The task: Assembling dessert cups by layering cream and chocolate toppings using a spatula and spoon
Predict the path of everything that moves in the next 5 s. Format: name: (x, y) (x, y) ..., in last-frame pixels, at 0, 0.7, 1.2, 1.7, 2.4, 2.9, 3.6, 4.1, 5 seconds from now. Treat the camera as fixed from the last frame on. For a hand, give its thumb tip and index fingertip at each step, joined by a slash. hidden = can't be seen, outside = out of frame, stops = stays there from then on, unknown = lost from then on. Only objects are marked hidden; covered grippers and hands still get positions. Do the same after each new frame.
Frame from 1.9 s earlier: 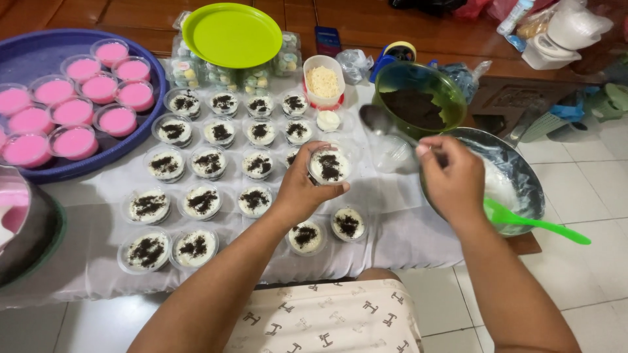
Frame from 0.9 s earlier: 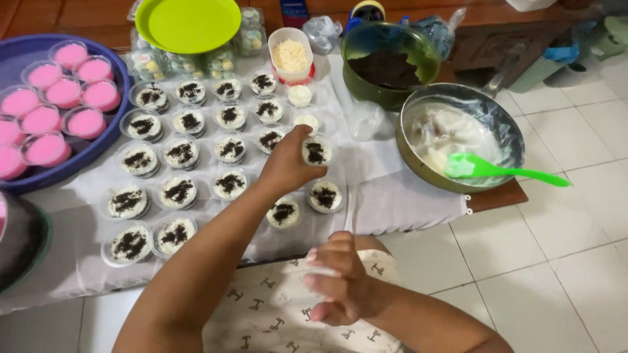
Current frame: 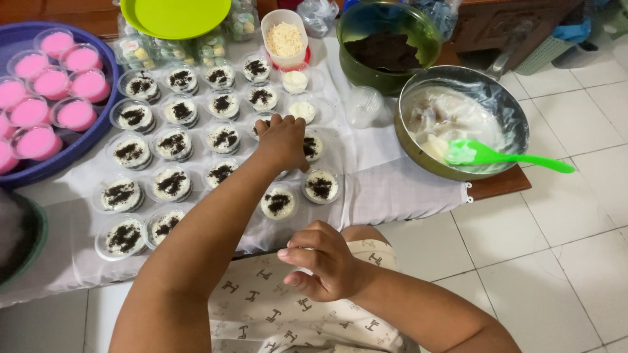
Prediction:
clear plastic dessert cup: (301, 111) hidden hidden (339, 112) (328, 136) (318, 129) (321, 136) (352, 73) (359, 61)
metal spoon: hidden hidden hidden hidden hidden (393, 39) (397, 53) (409, 36) (383, 49)
left hand: (304, 172)/(298, 136) (318, 116)/(296, 95) (314, 112)/(301, 99) (353, 130)/(330, 90) (337, 160)/(328, 115) (330, 153)/(321, 108) (333, 157)/(321, 113) (368, 92)/(347, 50) (376, 81)/(356, 48)
right hand: (285, 279)/(281, 257) (271, 293)/(265, 257) (275, 298)/(281, 282) (370, 183)/(375, 171) (402, 60)/(404, 65) (417, 29)/(416, 36) (418, 57)/(417, 59) (439, 45)/(438, 44) (412, 58)/(421, 58)

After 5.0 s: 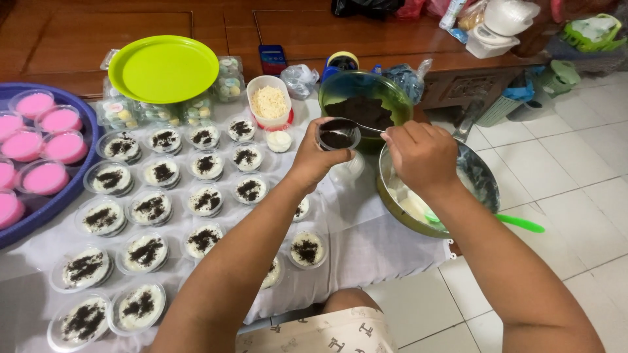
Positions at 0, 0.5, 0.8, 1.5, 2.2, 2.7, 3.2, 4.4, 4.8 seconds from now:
clear plastic dessert cup: (338, 136) (333, 153) (334, 157) (330, 154) (326, 156) (325, 156) (323, 154) (294, 142) (302, 152)
metal spoon: (359, 126) (359, 155) (356, 160) (354, 157) (352, 161) (352, 158) (351, 160) (387, 113) (396, 128)
left hand: (355, 153)/(334, 122) (345, 176)/(334, 137) (338, 182)/(330, 134) (336, 179)/(322, 130) (339, 177)/(316, 137) (337, 175)/(316, 139) (331, 176)/(314, 137) (293, 143)/(292, 118) (318, 172)/(299, 130)
right hand: (387, 135)/(395, 134) (389, 157)/(391, 154) (384, 161)/(386, 161) (382, 162)/(386, 161) (377, 166)/(381, 165) (379, 165)/(383, 164) (376, 165)/(380, 164) (409, 117)/(412, 118) (414, 139)/(423, 128)

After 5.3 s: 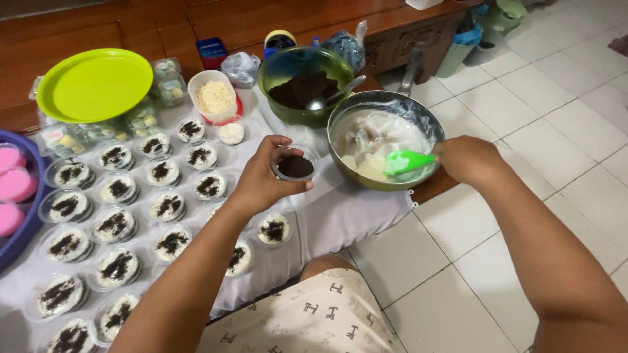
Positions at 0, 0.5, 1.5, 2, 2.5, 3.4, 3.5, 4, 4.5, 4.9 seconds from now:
clear plastic dessert cup: (293, 164) (300, 176) (371, 133) (372, 133) (370, 134) (357, 148) (353, 152) (294, 161) (256, 156) (253, 154)
green plastic spatula: (420, 160) (396, 160) (457, 97) (455, 91) (452, 96) (449, 132) (440, 151) (289, 191) stops
left hand: (313, 188)/(291, 145) (317, 197)/(298, 158) (385, 155)/(361, 112) (388, 156)/(361, 115) (385, 151)/(357, 123) (375, 170)/(349, 129) (371, 175)/(342, 132) (315, 183)/(278, 141) (276, 169)/(248, 138) (273, 169)/(245, 140)
right hand: (439, 154)/(439, 158) (408, 158)/(406, 156) (465, 109)/(463, 113) (443, 110)/(444, 107) (440, 116)/(445, 114) (462, 139)/(468, 145) (459, 153)/(461, 158) (396, 116)/(406, 113) (348, 92)/(352, 89) (362, 82)/(363, 86)

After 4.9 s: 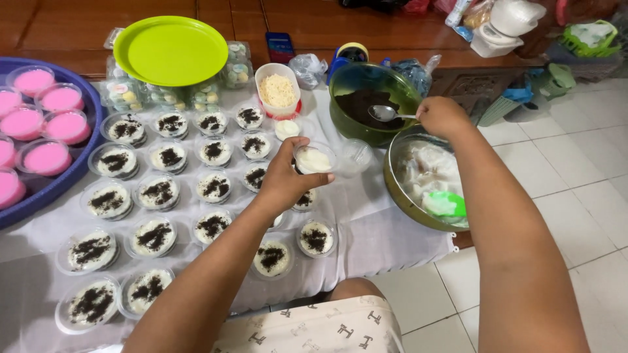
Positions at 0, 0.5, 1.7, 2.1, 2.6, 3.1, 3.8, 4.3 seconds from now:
clear plastic dessert cup: (314, 159) (313, 161) (304, 157) (305, 156) (279, 145) (298, 152) (295, 161) (295, 161)
metal spoon: (396, 115) (387, 120) (336, 148) (337, 151) (394, 105) (403, 97) (398, 112) (396, 110)
left hand: (333, 179)/(307, 143) (333, 180)/(306, 145) (324, 171)/(296, 137) (324, 175)/(296, 136) (299, 160)/(263, 125) (311, 166)/(287, 140) (307, 134)/(278, 120) (307, 135)/(280, 118)
right hand: (421, 115)/(419, 118) (410, 117)/(410, 120) (364, 152)/(368, 152) (366, 160)/(369, 159) (417, 114)/(416, 112) (427, 104)/(426, 102) (411, 116)/(409, 116) (419, 120)/(415, 118)

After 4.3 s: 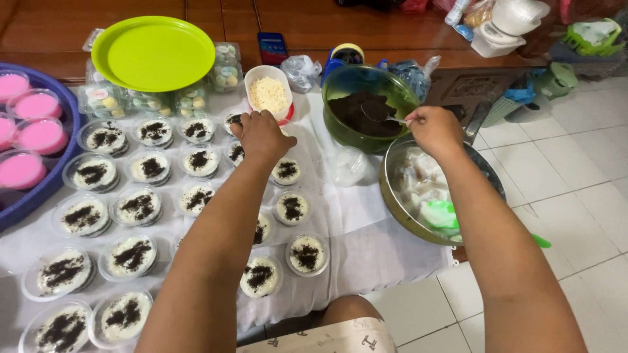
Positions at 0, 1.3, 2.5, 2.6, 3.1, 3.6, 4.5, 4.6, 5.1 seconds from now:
clear plastic dessert cup: (281, 134) (309, 147) (270, 239) (269, 239) (264, 234) (255, 233) (251, 241) (251, 235) (246, 238)
metal spoon: (389, 116) (343, 140) (300, 244) (300, 246) (294, 240) (284, 243) (284, 249) (284, 247) (284, 243)
left hand: (295, 141)/(266, 123) (324, 173)/(302, 122) (276, 268)/(258, 199) (280, 263)/(261, 210) (273, 262)/(241, 197) (269, 259)/(224, 194) (287, 257)/(220, 211) (269, 256)/(214, 200) (285, 250)/(217, 224)
right hand: (413, 126)/(409, 124) (380, 150)/(385, 156) (340, 249)/(340, 248) (339, 250)/(339, 248) (333, 249)/(334, 247) (325, 251)/(328, 247) (326, 257)/(326, 256) (327, 256)/(328, 257) (325, 252)/(327, 252)

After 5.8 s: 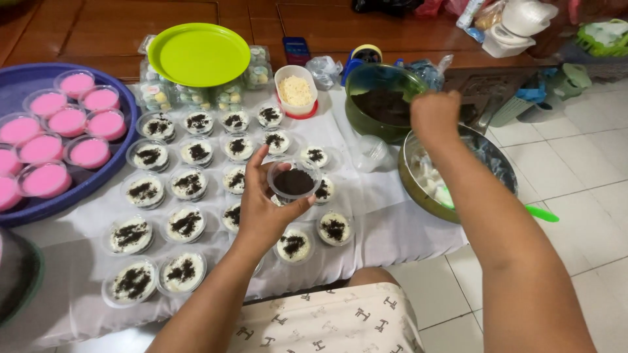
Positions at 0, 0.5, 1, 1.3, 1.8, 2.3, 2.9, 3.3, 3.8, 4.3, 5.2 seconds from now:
clear plastic dessert cup: (293, 181) (286, 179) (285, 182) (288, 184) (298, 194) (310, 202) (309, 207) (310, 208) stops
green plastic spatula: (535, 212) (535, 212) (535, 212) (535, 212) (535, 212) (490, 196) (460, 173) (472, 173) (483, 181) (488, 157) (470, 169)
left hand: (314, 202)/(264, 149) (308, 197)/(267, 154) (305, 198)/(264, 158) (308, 199)/(269, 159) (316, 213)/(283, 169) (323, 225)/(300, 175) (321, 231)/(301, 179) (321, 232)/(299, 181) (321, 232)/(301, 182) stops
right hand: (422, 105)/(419, 111) (390, 205)/(380, 147) (347, 239)/(352, 198) (344, 224)/(350, 184) (397, 201)/(404, 180) (492, 188)/(500, 197) (457, 171)/(456, 171) (462, 177)/(463, 174) (487, 177)/(488, 181) (491, 152)/(491, 160) (472, 168)/(470, 171)

